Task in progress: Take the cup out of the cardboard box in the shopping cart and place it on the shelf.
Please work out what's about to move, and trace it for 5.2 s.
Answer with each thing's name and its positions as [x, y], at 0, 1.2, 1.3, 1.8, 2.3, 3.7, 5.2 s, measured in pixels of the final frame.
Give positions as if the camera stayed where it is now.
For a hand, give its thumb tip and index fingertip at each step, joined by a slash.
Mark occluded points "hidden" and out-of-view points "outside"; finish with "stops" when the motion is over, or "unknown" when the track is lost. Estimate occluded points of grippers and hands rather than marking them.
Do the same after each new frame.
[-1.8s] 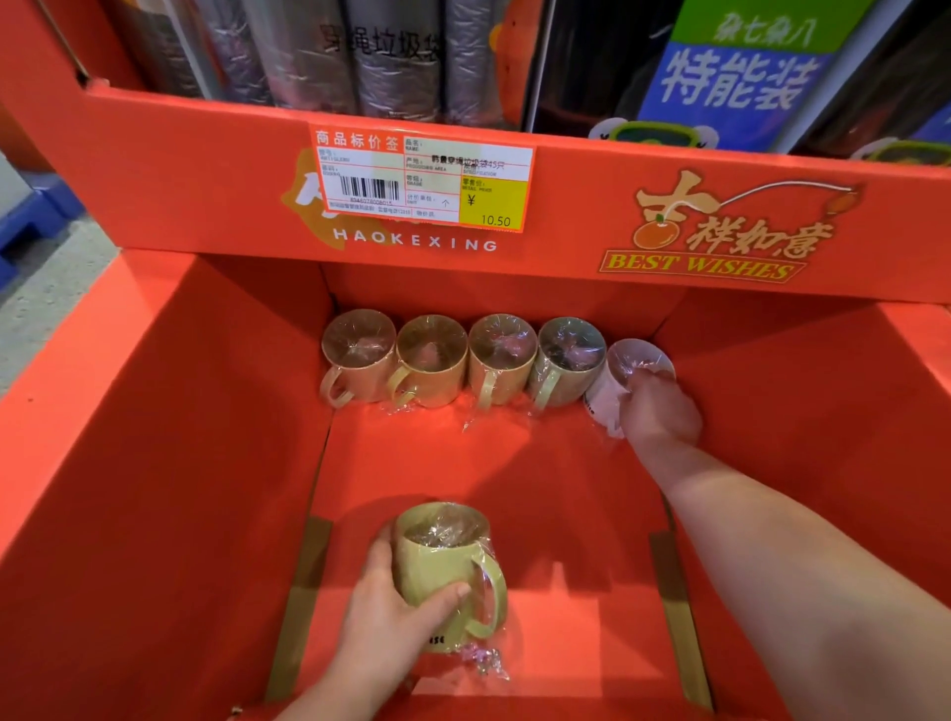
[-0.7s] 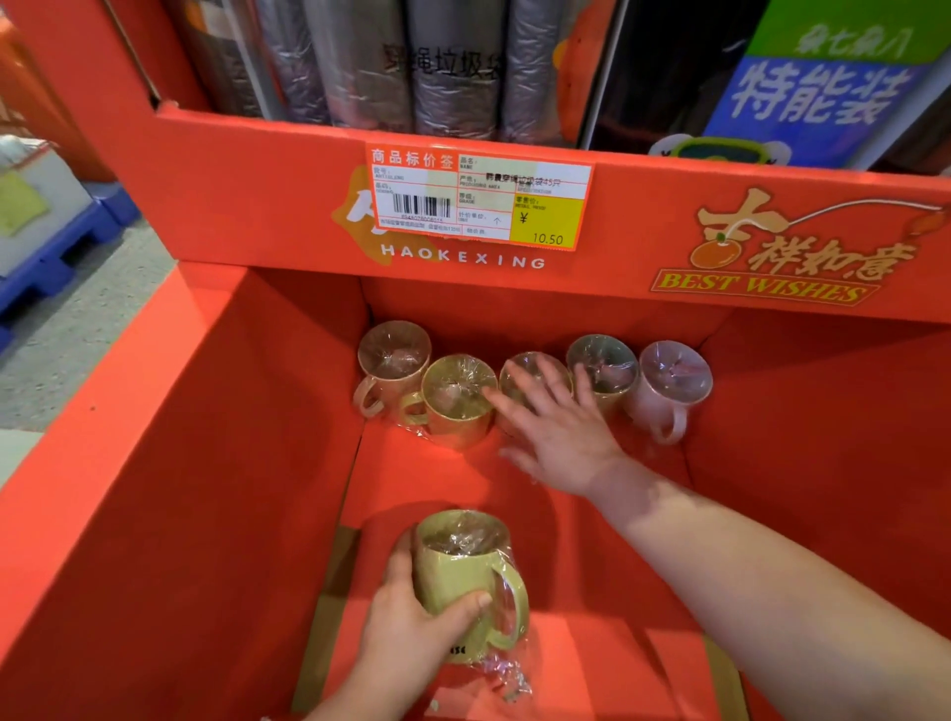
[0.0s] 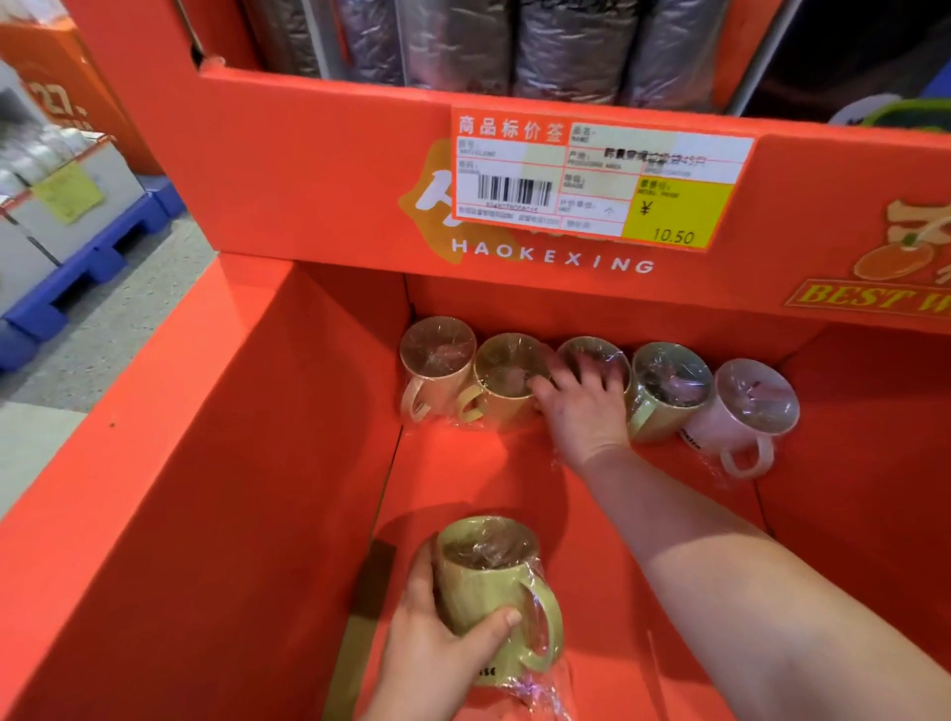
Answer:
yellow-green wrapped mug: [492, 595] [489, 584] [491, 582] [493, 586] [487, 590] [430, 454] [430, 454]
left hand: [517, 630]/[432, 519] [513, 602]/[432, 518] [517, 601]/[435, 517] [528, 614]/[438, 521] [512, 619]/[424, 503] [432, 679]/[414, 682] outside
right hand: [549, 419]/[530, 376] [591, 407]/[592, 376] [609, 427]/[605, 376] [746, 434]/[737, 403] [526, 593]/[509, 536] [500, 507]/[492, 458] outside

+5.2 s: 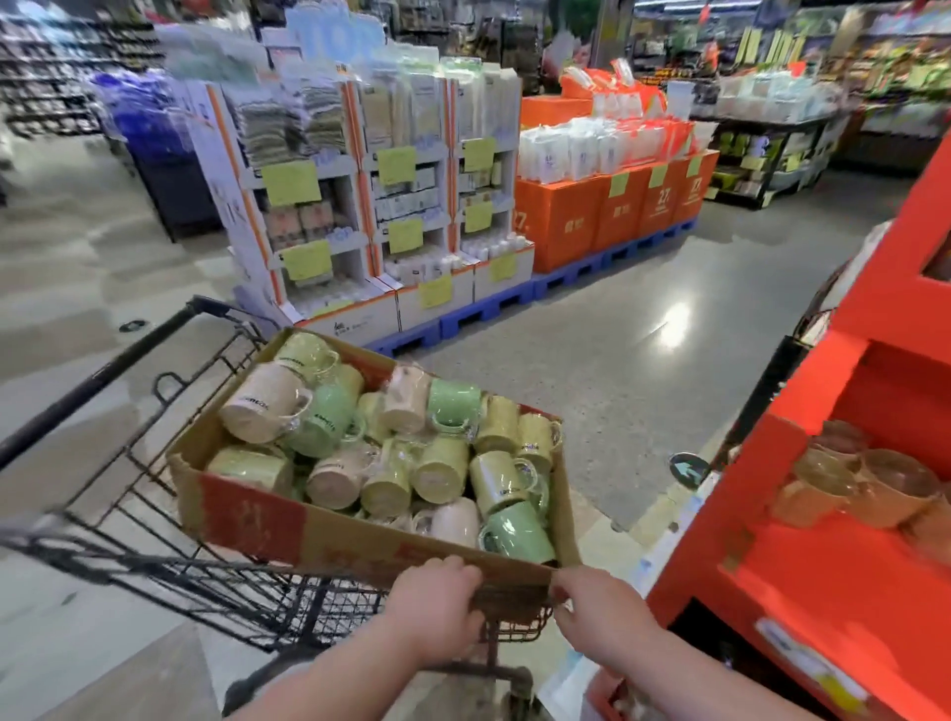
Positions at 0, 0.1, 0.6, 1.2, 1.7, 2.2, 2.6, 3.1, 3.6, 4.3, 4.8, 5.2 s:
pale pink wrapped mug: [406, 398] [406, 398] [406, 398] [406, 398] [410, 397] [397, 405] [383, 416] [370, 421] [361, 418] [404, 504] [527, 559] [733, 598]
mint green wrapped mug: [455, 406] [455, 406] [455, 406] [455, 406] [455, 406] [455, 406] [455, 406] [439, 398] [434, 413] [479, 495] [615, 576] [854, 618]
left hand: [480, 604]/[471, 583] [439, 600]/[431, 580] [372, 563]/[371, 544] [387, 419]/[384, 407] [415, 370]/[393, 365] [381, 378]/[373, 386] [349, 402]/[346, 407] [335, 412]/[334, 410] [342, 413]/[333, 419] [377, 501]/[369, 507] [509, 540]/[503, 544] [718, 573]/[704, 576]
right hand: [558, 599]/[549, 591] [522, 604]/[513, 595] [468, 555]/[463, 552] [454, 449]/[450, 447] [456, 436]/[454, 435] [457, 439]/[458, 445] [444, 432]/[451, 430] [439, 407]/[436, 398] [451, 405]/[455, 403] [491, 506]/[483, 500] [632, 591]/[619, 580] [896, 642]/[898, 665]

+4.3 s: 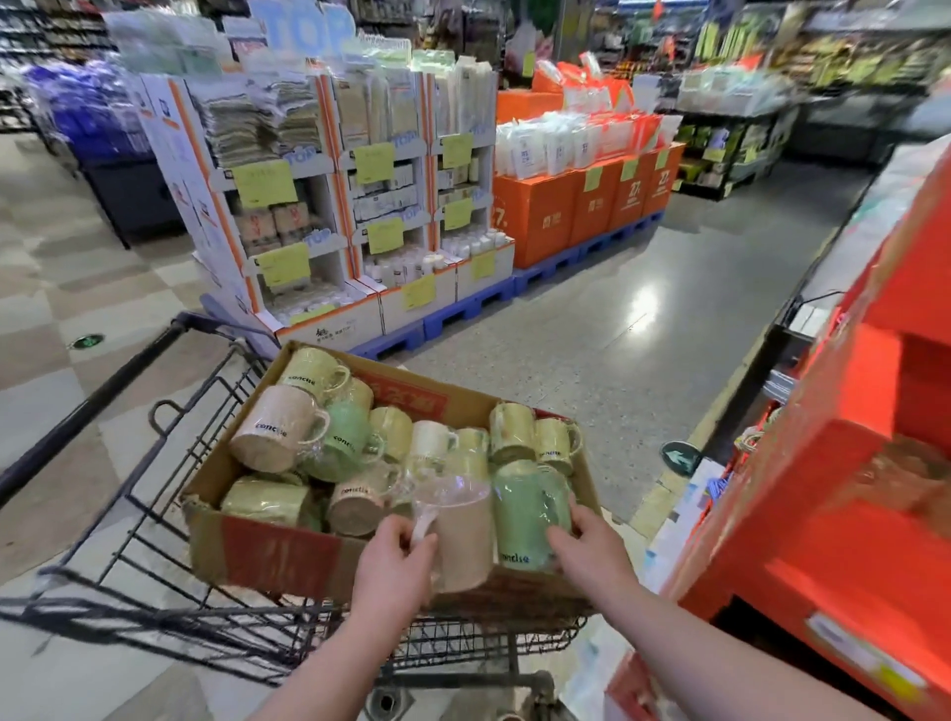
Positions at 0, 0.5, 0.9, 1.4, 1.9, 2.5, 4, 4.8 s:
pale pink wrapped mug: [453, 531] [594, 582] [813, 607] [907, 556] [881, 542] [862, 544] outside outside
mint green wrapped mug: [529, 514] [685, 591] [935, 618] outside outside [906, 517] stops
left hand: [429, 532]/[423, 540] [581, 564]/[575, 569] [803, 585]/[792, 590] [909, 548]/[902, 549] [902, 539]/[881, 539] [865, 535]/[857, 533] [897, 593]/[870, 572] [862, 591]/[839, 584]
right hand: [549, 527]/[542, 522] [712, 608]/[698, 598] outside outside [947, 546]/[948, 555] [919, 547]/[919, 506] outside outside

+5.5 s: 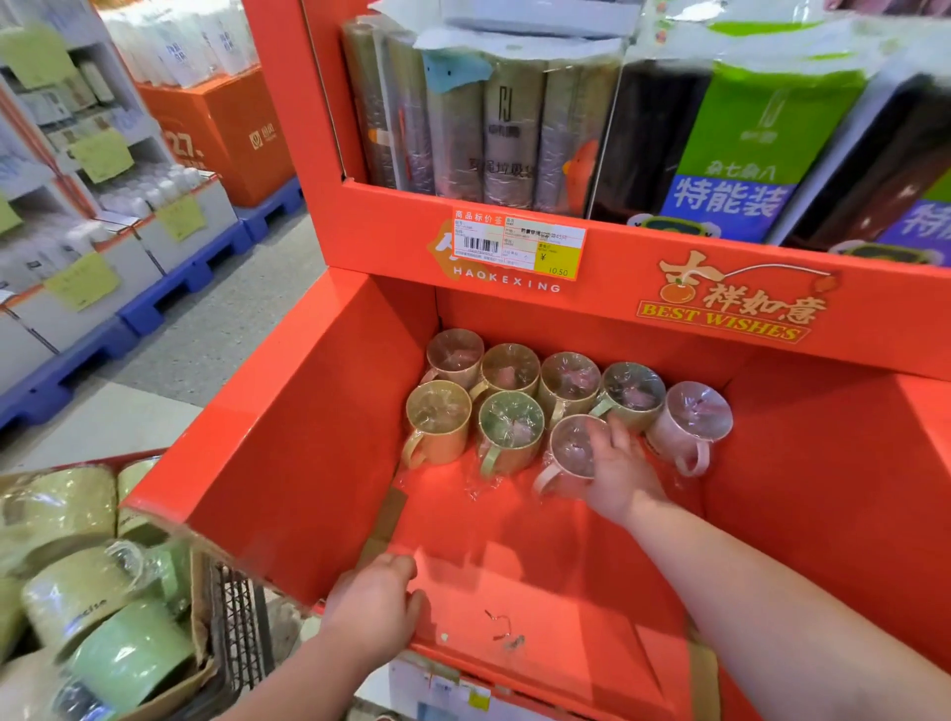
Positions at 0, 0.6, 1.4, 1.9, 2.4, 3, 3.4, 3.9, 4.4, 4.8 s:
pale yellow wrapped mug: [65, 510] [65, 510] [65, 510] [65, 510] [65, 510] [53, 520] [58, 525] outside outside outside
left hand: [424, 578]/[419, 560] [391, 623]/[382, 600] outside outside outside outside outside outside outside outside
right hand: [554, 482]/[579, 420] [482, 564]/[472, 536] outside outside outside outside/[34, 488] outside/[30, 513] outside outside outside

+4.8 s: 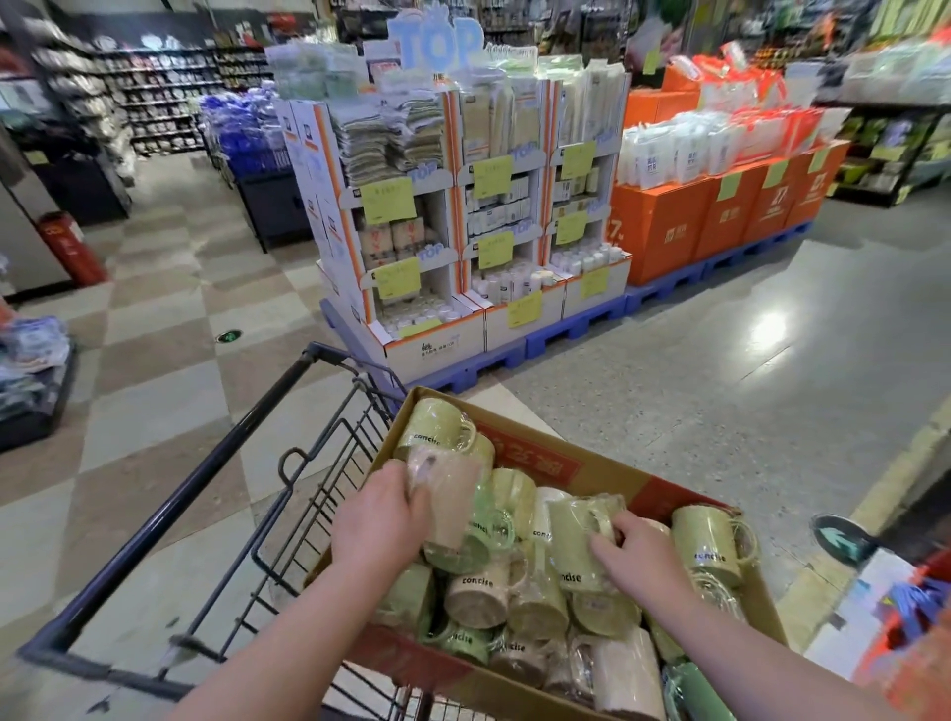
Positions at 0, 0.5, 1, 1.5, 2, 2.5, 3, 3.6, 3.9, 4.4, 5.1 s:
pale yellow wrapped mug: [584, 541] [623, 602] outside outside hidden hidden outside outside outside outside outside
cream-pink wrapped mug: [441, 495] [524, 573] [683, 681] outside outside outside outside outside outside outside outside
left hand: [421, 471]/[411, 490] [509, 531]/[491, 555] [656, 629]/[636, 643] outside outside outside outside outside outside outside outside
right hand: [590, 529]/[605, 545] [640, 590]/[648, 566] outside outside unknown

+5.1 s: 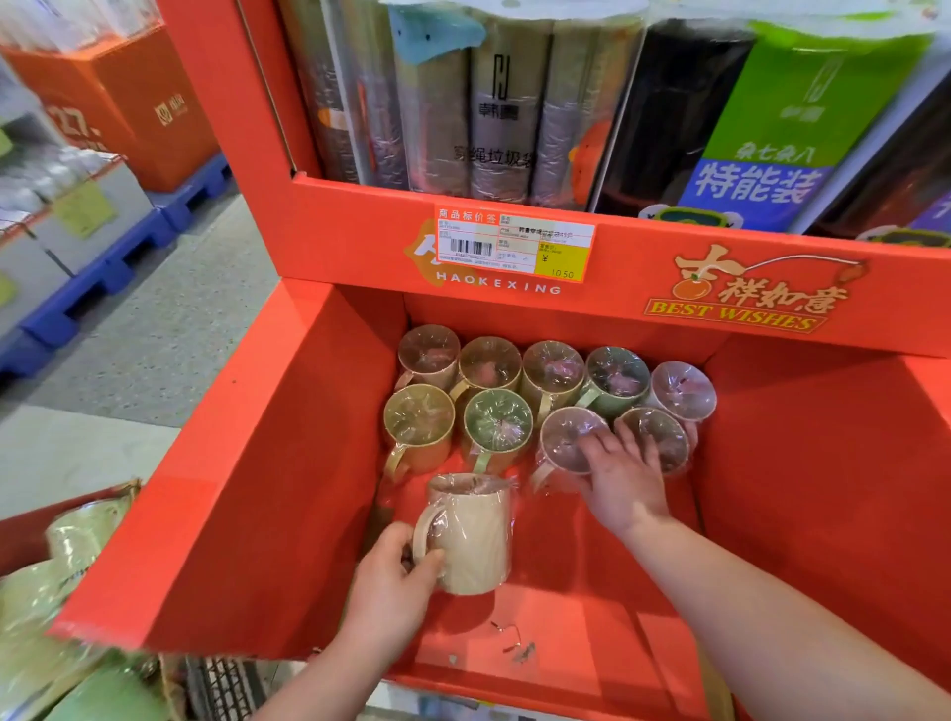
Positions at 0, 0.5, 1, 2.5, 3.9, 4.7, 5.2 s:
cream-pink wrapped mug: [471, 532] [456, 531] [427, 503] [415, 497] [415, 497] hidden hidden
left hand: [436, 549]/[428, 554] [420, 551]/[413, 555] [411, 601]/[397, 554] [396, 658]/[384, 640] outside outside outside
right hand: [568, 470]/[572, 427] [535, 481]/[526, 437] [449, 531]/[442, 481] [438, 577]/[421, 526] outside outside outside

